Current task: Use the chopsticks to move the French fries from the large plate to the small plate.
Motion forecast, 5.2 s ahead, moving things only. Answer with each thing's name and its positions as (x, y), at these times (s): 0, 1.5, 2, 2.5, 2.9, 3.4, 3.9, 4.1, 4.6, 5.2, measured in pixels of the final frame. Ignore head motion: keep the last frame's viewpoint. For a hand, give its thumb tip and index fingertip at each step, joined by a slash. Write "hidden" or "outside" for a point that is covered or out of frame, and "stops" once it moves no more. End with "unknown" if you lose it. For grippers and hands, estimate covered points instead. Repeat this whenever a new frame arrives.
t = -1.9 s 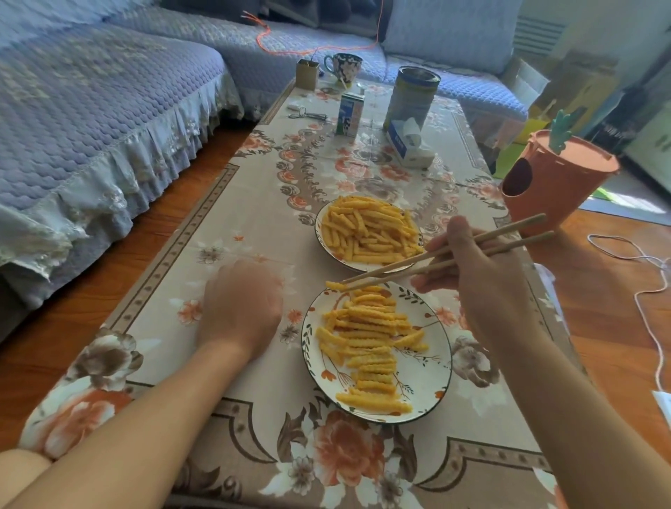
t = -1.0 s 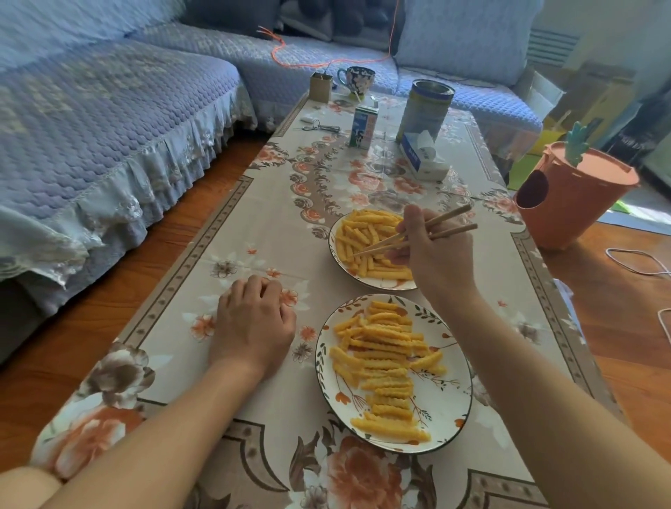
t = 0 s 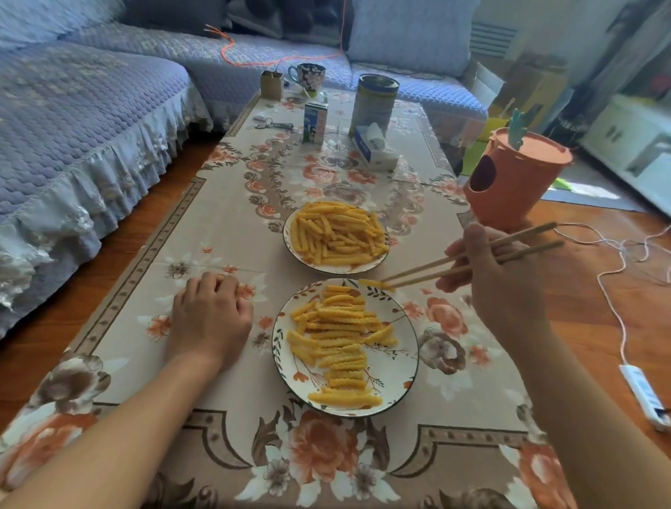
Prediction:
pair of wooden chopsticks: (470, 260) (473, 314) (414, 225) (386, 216) (434, 240) (383, 317) (409, 220) (376, 204) (430, 225) (455, 294)
crinkle-cut fry: (375, 284) (380, 346) stops
crinkle-cut fry: hidden hidden hidden hidden (342, 292) (299, 365) (306, 366) stops
crinkle-cut fry: hidden hidden hidden hidden hidden hidden hidden hidden (357, 257) (344, 327)
right hand: (471, 221)/(448, 251) (457, 279)/(447, 307) (414, 193)/(397, 219) (386, 185)/(372, 214) (436, 197)/(415, 238) (376, 279)/(365, 311) (405, 191)/(390, 211) (368, 175)/(360, 195) (428, 188)/(410, 221) (439, 267)/(433, 285)

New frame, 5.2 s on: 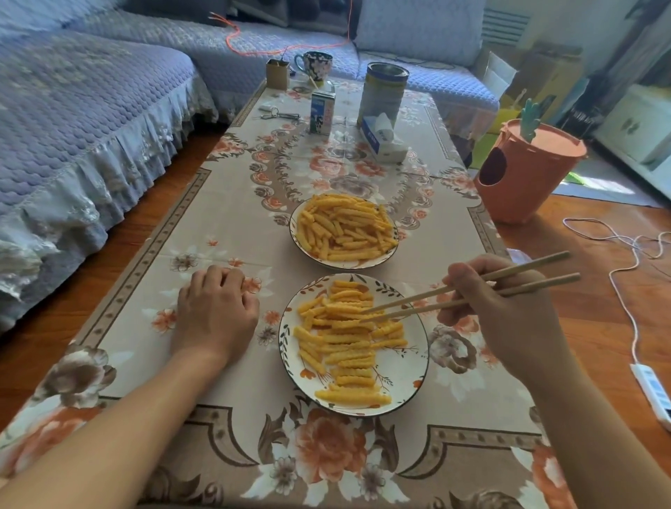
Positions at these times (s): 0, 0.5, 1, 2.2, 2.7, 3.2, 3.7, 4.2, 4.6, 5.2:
pair of wooden chopsticks: (469, 292) (426, 225) (410, 228) (458, 294) (459, 270) (415, 222) (437, 216) (485, 315) (491, 329) (490, 282)
crinkle-cut fry: hidden (340, 256) (342, 260) (339, 332) (341, 334) (341, 334) (341, 334) hidden hidden hidden
long crinkle-cut fry: hidden hidden hidden hidden (348, 249) (348, 251) (346, 252) (344, 332) stops
right hand: (453, 263)/(445, 281) (421, 198)/(408, 217) (400, 202)/(393, 223) (427, 270)/(428, 291) (441, 241)/(431, 262) (406, 196)/(399, 215) (431, 181)/(421, 209) (484, 280)/(458, 306) (470, 299)/(457, 314) (484, 245)/(463, 265)

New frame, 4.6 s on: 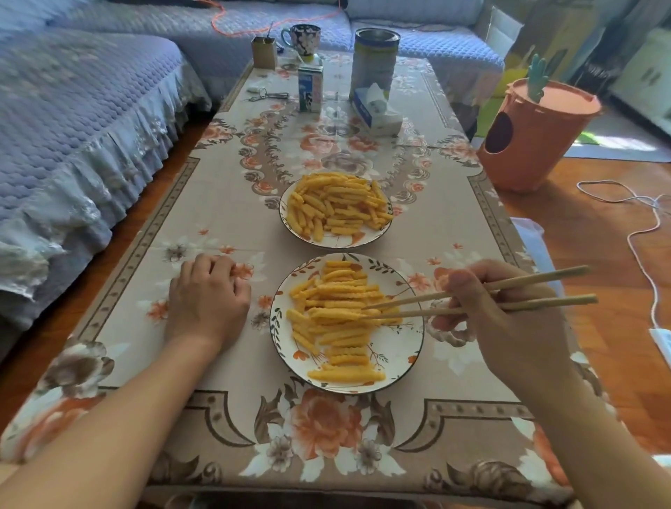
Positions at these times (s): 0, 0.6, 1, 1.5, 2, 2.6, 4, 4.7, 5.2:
pair of wooden chopsticks: (478, 299) (477, 249) (402, 204) (402, 198) (402, 194) (408, 196) (481, 297) (400, 197) (479, 267)
short crinkle-cut fry: hidden hidden hidden hidden hidden (372, 224) (389, 322) stops
crinkle-cut fry: hidden hidden hidden hidden hidden hidden (348, 231) (337, 225) (370, 322)
right hand: (454, 269)/(443, 285) (468, 211)/(448, 234) (389, 181)/(383, 199) (388, 174)/(383, 193) (390, 166)/(383, 187) (393, 172)/(387, 192) (452, 269)/(447, 288) (384, 178)/(378, 193) (473, 224)/(453, 258)

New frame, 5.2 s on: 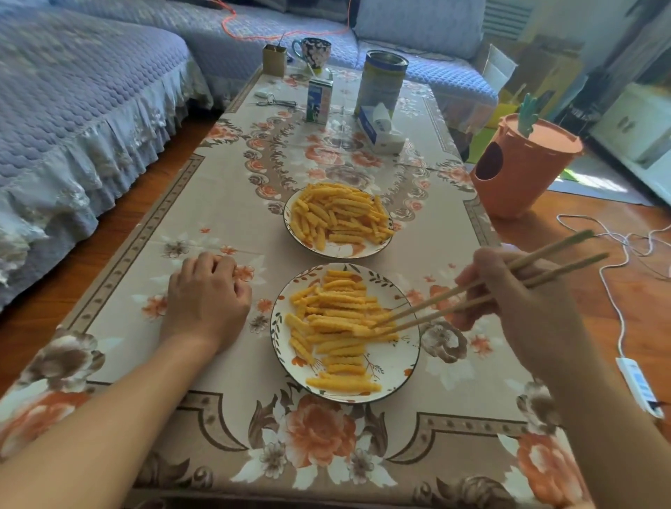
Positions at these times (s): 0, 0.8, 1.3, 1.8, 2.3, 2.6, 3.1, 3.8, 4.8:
pair of wooden chopsticks: (485, 289) (474, 237) (419, 209) (479, 244) (458, 268) (382, 302) (421, 212) (400, 210) (425, 259)
crinkle-cut fry: (375, 334) (373, 347) stops
crinkle-cut fry: hidden hidden (373, 230) (382, 278) (346, 317) (294, 362) (304, 354) stops
crinkle-cut fry: hidden hidden hidden hidden hidden hidden (339, 236) (341, 236) (339, 303)
right hand: (483, 248)/(460, 278) (465, 206)/(447, 224) (410, 184)/(400, 203) (471, 205)/(456, 234) (465, 219)/(441, 260) (371, 258)/(365, 294) (417, 181)/(404, 203) (388, 188)/(382, 206) (404, 230)/(401, 252)

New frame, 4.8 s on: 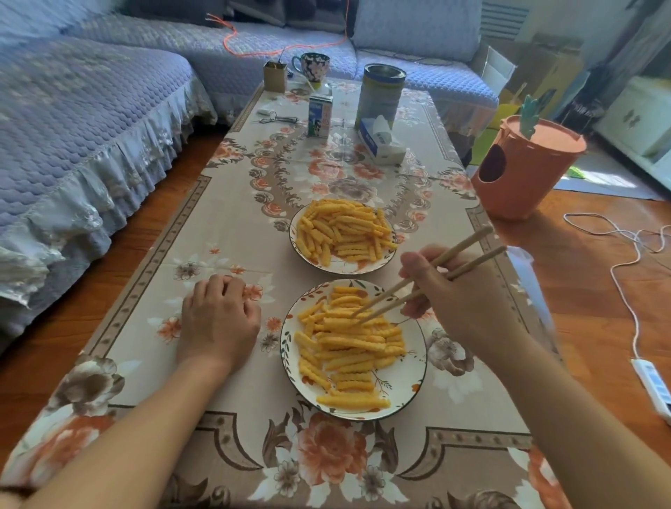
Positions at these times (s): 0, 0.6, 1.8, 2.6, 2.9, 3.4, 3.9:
pair of wooden chopsticks: (427, 279) (385, 221) (465, 317) (405, 211) (423, 203) (415, 248) (404, 231)
crinkle-cut fry: hidden (344, 249) (352, 352) stops
crinkle-cut fry: hidden hidden hidden (349, 218) (351, 220) (351, 260) (347, 254)
right hand: (405, 252)/(403, 273) (380, 192)/(370, 216) (441, 288)/(437, 308) (396, 188)/(388, 204) (423, 171)/(408, 193) (411, 221)/(400, 240) (396, 206)/(387, 230)

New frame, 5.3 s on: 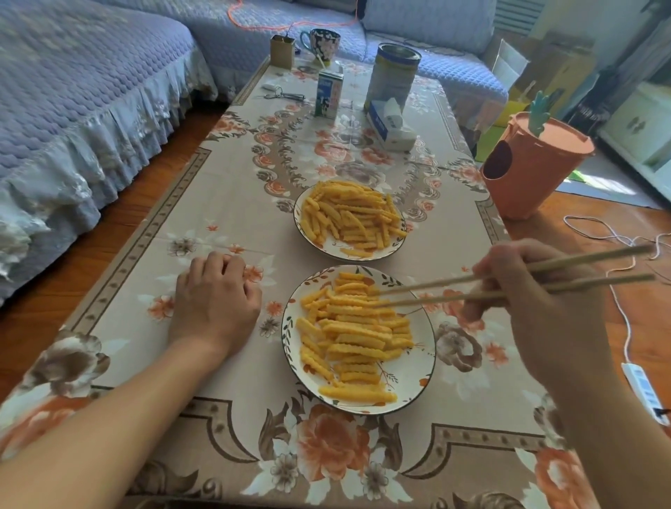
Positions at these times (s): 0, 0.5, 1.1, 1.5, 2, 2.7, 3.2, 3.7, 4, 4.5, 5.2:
pair of wooden chopsticks: (512, 281) (416, 208) (472, 338) (479, 352) (485, 361) (399, 200) (419, 198) (499, 351) (508, 357) (499, 354) (379, 198)
crinkle-cut fry: hidden (356, 221) (351, 360) stops
crinkle-cut fry: hidden hidden hidden hidden hidden hidden (327, 222) (359, 371) (360, 372) (357, 367) (357, 367)
right hand: (495, 242)/(473, 267) (412, 179)/(401, 198) (455, 301)/(436, 331) (448, 318)/(439, 345) (445, 323)/(440, 350) (394, 171)/(380, 190) (411, 166)/(395, 191) (470, 318)/(459, 341) (487, 321)/(470, 343) (485, 320)/(467, 340) (375, 169)/(362, 188)

